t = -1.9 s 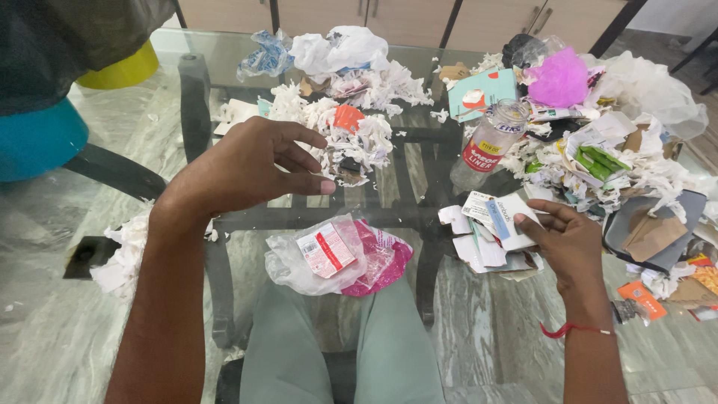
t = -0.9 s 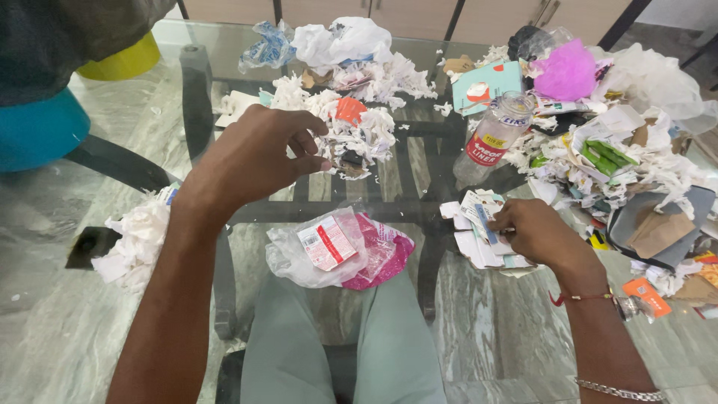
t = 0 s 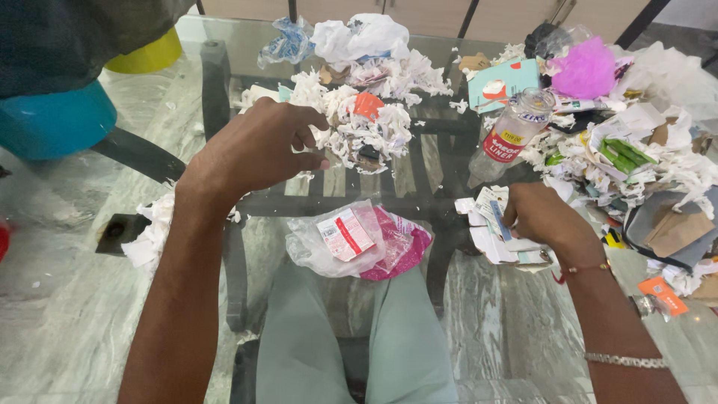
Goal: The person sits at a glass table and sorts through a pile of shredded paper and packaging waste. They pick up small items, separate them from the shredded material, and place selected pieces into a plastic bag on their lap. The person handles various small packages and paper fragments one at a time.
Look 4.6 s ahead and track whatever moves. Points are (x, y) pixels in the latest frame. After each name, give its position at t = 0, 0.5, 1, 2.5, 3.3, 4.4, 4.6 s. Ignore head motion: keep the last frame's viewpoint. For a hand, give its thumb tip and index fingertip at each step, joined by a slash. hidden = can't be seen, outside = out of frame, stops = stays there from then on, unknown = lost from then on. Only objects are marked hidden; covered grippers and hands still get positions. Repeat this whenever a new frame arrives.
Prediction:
orange printed card: (368, 105) (368, 105) (368, 105) (368, 105) (377, 100) (372, 126) (387, 109)
left hand: (321, 163)/(322, 130) (314, 157)/(313, 121) (315, 156)/(314, 124) (295, 147)/(292, 138) stops
right hand: (520, 233)/(506, 219) (522, 188)/(518, 176) (417, 138)/(426, 126) (368, 134)/(369, 123) (376, 131)/(382, 105) (383, 133)/(381, 126) (395, 118)/(404, 118)

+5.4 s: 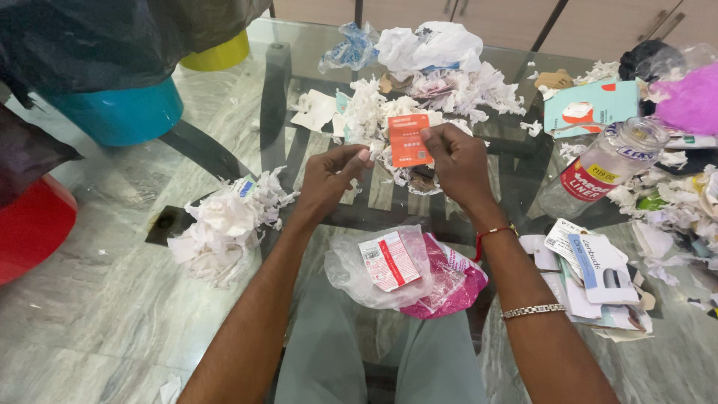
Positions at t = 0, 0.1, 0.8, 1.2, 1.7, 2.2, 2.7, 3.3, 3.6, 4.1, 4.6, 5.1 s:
orange printed card: (409, 140) (398, 139) (383, 161) (431, 162) (522, 171) (614, 238) (616, 270) (591, 271) (587, 270) (622, 279) (623, 273) (623, 273)
left hand: (367, 156)/(367, 150) (367, 157)/(370, 150) (372, 169)/(370, 163) (367, 163)/(369, 160) (376, 173)/(376, 169) (382, 180)/(381, 175) (383, 181)/(383, 174) (384, 181)/(383, 175) (384, 182)/(382, 176) (383, 182)/(382, 175) (382, 179)/(380, 173) (358, 151)/(350, 143)
right hand: (425, 134)/(425, 143) (412, 135)/(412, 139) (400, 154)/(409, 155) (446, 170)/(435, 143) (546, 188)/(521, 140) (629, 258)/(632, 217) (626, 284)/(617, 240) (588, 280)/(591, 243) (584, 278)/(589, 242) (602, 272)/(621, 242) (613, 241)/(631, 238) (465, 165)/(472, 146)

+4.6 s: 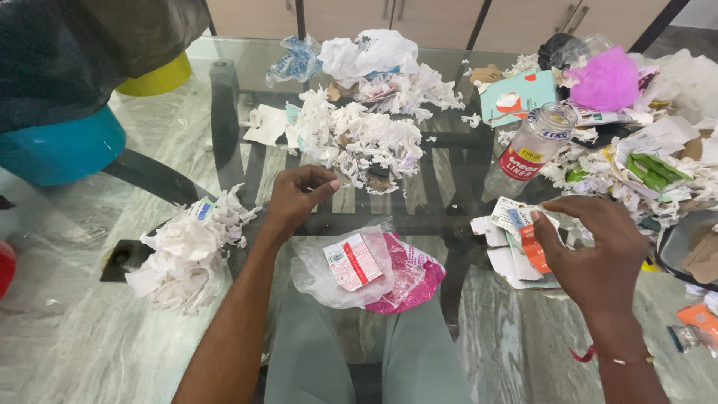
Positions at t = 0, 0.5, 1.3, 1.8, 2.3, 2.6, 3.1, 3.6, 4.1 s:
flat black rectangular piece: (378, 171) (378, 171) (374, 164) (391, 129) (391, 131) (379, 154) (350, 154) (391, 154) (447, 190)
left hand: (334, 185)/(333, 180) (308, 162)/(299, 155) (312, 163)/(305, 159) (314, 164)/(307, 161) (315, 163)/(308, 157) (338, 174)/(321, 148) (352, 182)/(344, 152) (347, 191)/(340, 162) (344, 196)/(338, 171)
right hand: (535, 214)/(548, 210) (407, 164)/(411, 146) (381, 172)/(384, 169) (418, 123)/(415, 128) (426, 125)/(417, 129) (401, 128)/(401, 136) (359, 144)/(363, 145) (383, 169)/(387, 133) (457, 206)/(436, 181)

